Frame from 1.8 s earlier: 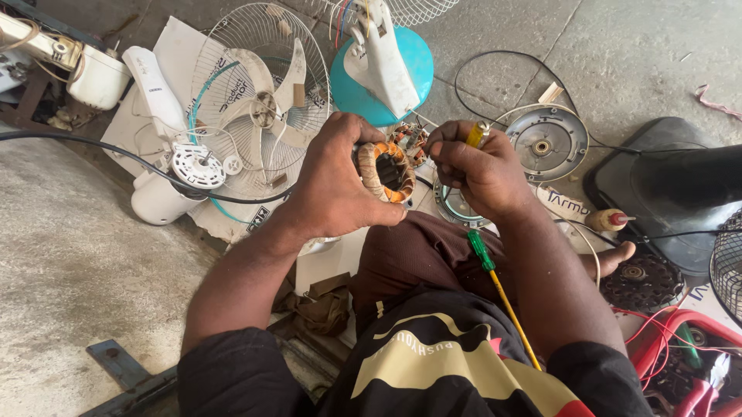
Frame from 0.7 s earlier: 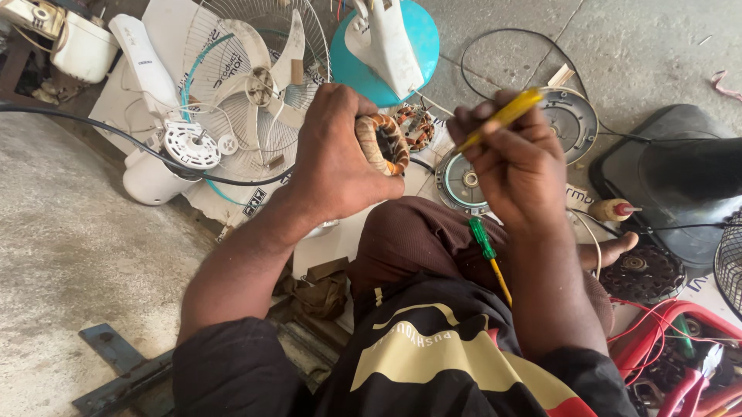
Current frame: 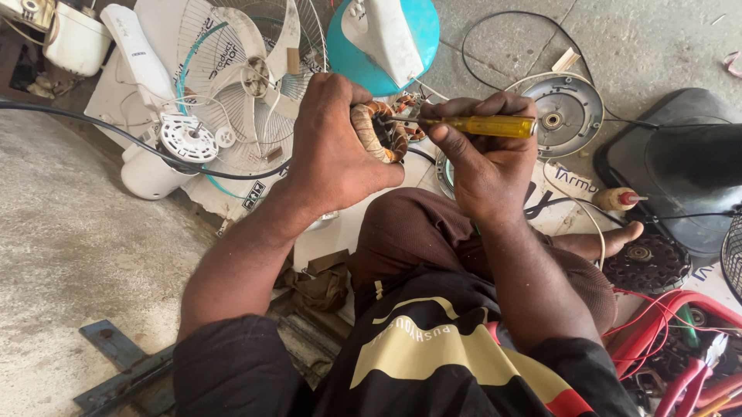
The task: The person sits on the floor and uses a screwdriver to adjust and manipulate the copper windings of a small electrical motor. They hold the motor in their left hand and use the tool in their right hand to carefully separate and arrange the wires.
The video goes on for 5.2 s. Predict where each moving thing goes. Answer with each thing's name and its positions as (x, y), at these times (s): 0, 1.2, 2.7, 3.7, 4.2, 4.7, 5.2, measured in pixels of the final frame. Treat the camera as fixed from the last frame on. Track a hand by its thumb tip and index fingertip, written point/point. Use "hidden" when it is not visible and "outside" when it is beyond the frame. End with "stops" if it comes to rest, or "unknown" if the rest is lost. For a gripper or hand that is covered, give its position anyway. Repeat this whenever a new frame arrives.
motor stator with copper windings: (378, 132) (377, 130) (386, 136) (382, 130) (380, 129) (379, 134) (387, 145)
small yellow-handled screwdriver: (475, 125) (466, 132) (475, 137) (458, 169) (451, 173) (460, 177) (595, 199)
left hand: (393, 165)/(362, 99) (395, 162)/(359, 97) (400, 168)/(374, 100) (397, 161)/(369, 98) (397, 161)/(366, 98) (394, 166)/(367, 103) (342, 124)/(349, 124)
right hand: (443, 134)/(483, 112) (439, 139)/(473, 117) (452, 131)/(462, 122) (423, 163)/(434, 161) (419, 166)/(429, 159) (419, 168)/(429, 164) (595, 174)/(578, 183)

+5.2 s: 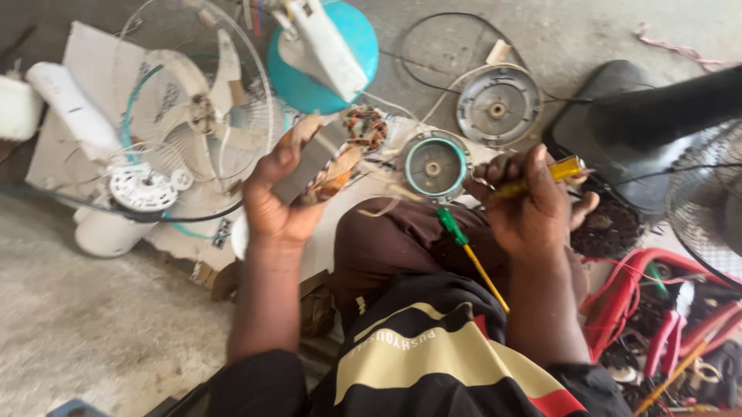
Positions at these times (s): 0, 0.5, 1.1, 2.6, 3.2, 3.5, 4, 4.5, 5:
motor stator with copper windings: (327, 166) (351, 177) (355, 166) (382, 168) (393, 169) (404, 165) (411, 179) (524, 248) (554, 275)
small yellow-handled screwdriver: (539, 177) (457, 201) (439, 184) (524, 154) (438, 237) (455, 254) (501, 254) (602, 299) (616, 315)
left hand: (273, 154)/(282, 151) (311, 143)/(340, 137) (310, 147)/(346, 138) (357, 162)/(371, 148) (354, 166)/(381, 141) (356, 166)/(394, 142) (344, 154)/(411, 142) (515, 197)/(539, 217) (559, 238)/(568, 251)
right hand: (535, 154)/(521, 164) (413, 204)/(420, 186) (401, 204)/(406, 176) (485, 144)/(490, 132) (415, 255)/(413, 239) (415, 253)/(408, 221) (454, 252)/(456, 239) (562, 286)/(574, 266) (589, 292)/(593, 285)

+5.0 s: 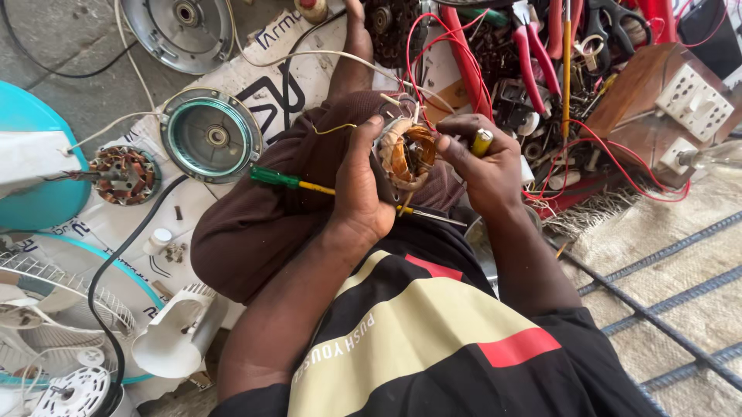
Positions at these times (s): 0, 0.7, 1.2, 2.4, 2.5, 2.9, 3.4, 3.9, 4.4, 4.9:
motor stator with copper windings: (401, 156) (411, 168) (413, 177) (406, 176) stops
small yellow-handled screwdriver: (479, 144) (490, 167) (493, 183) (461, 197) (463, 198) (453, 200) (451, 198) (457, 196) (455, 200) (450, 199)
left hand: (373, 121)/(397, 119) (389, 140)/(407, 139) (395, 150)/(406, 152) (398, 160)/(407, 150) (399, 161)/(406, 150) (399, 159)/(408, 151) (396, 156)/(407, 153) stops
right hand: (441, 144)/(442, 131) (460, 161)/(461, 160) (466, 177)/(467, 176) (425, 189)/(436, 171) (426, 189)/(437, 172) (424, 189)/(434, 178) (425, 190)/(435, 176) (426, 191)/(438, 181) (423, 194)/(433, 176) (421, 191)/(431, 177)

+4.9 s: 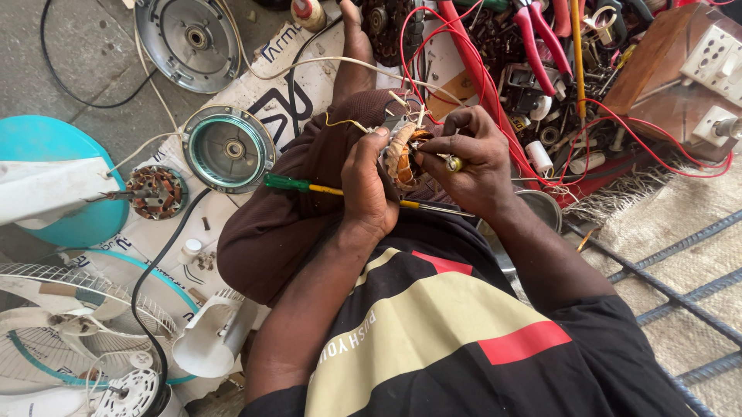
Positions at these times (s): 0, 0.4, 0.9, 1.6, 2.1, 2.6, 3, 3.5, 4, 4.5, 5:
small yellow-handled screwdriver: (452, 163) (458, 159) (447, 159) (440, 152) (444, 154) (462, 146) (484, 146) (443, 155) (452, 153) (448, 161) (500, 133)
right hand: (420, 164)/(424, 147) (421, 166)/(428, 145) (426, 155)/(422, 137) (422, 151)/(419, 134) (425, 154)/(420, 138) (432, 146)/(429, 132) (441, 150)/(444, 133) (419, 154)/(421, 139) (416, 152)/(423, 130) (413, 160)/(418, 144) (456, 149)/(462, 124)

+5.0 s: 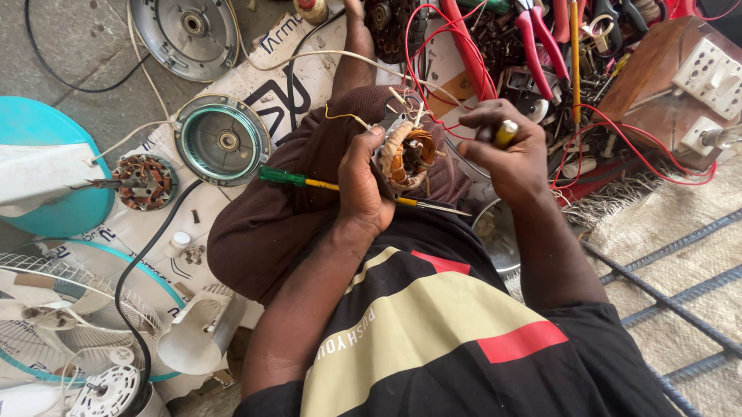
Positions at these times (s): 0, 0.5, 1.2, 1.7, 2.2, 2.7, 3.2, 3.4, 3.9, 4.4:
small yellow-handled screwdriver: (503, 134) (474, 154) (460, 181) (461, 176) (457, 179) (457, 172) (451, 170) (447, 178) (459, 172) (451, 183)
right hand: (459, 150)/(466, 125) (428, 162)/(436, 142) (419, 173)/(425, 160) (413, 177)/(428, 145) (424, 168)/(425, 157) (415, 166)/(427, 138) (421, 157)/(424, 144) (417, 166)/(420, 155) (428, 159)/(436, 140) (415, 172)/(425, 159)

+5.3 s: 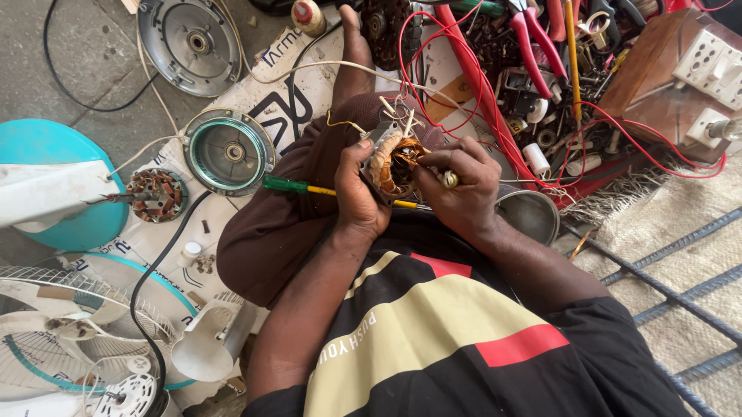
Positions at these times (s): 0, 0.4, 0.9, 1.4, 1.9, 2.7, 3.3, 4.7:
small yellow-handled screwdriver: (449, 178) (442, 171) (448, 165) (454, 155) (450, 155) (446, 162) (449, 165) (445, 190)
left hand: (362, 144)/(391, 133) (363, 143)/(390, 132) (365, 143)/(390, 133) (355, 144)/(387, 132) (372, 150)/(382, 139) (393, 169)/(392, 152) stops
right hand: (418, 168)/(425, 154) (415, 159)/(417, 139) (416, 158)/(421, 145) (410, 163)/(416, 148) (406, 162)/(411, 148) (410, 166)/(411, 149) (417, 172)/(419, 145) (415, 183)/(418, 173)

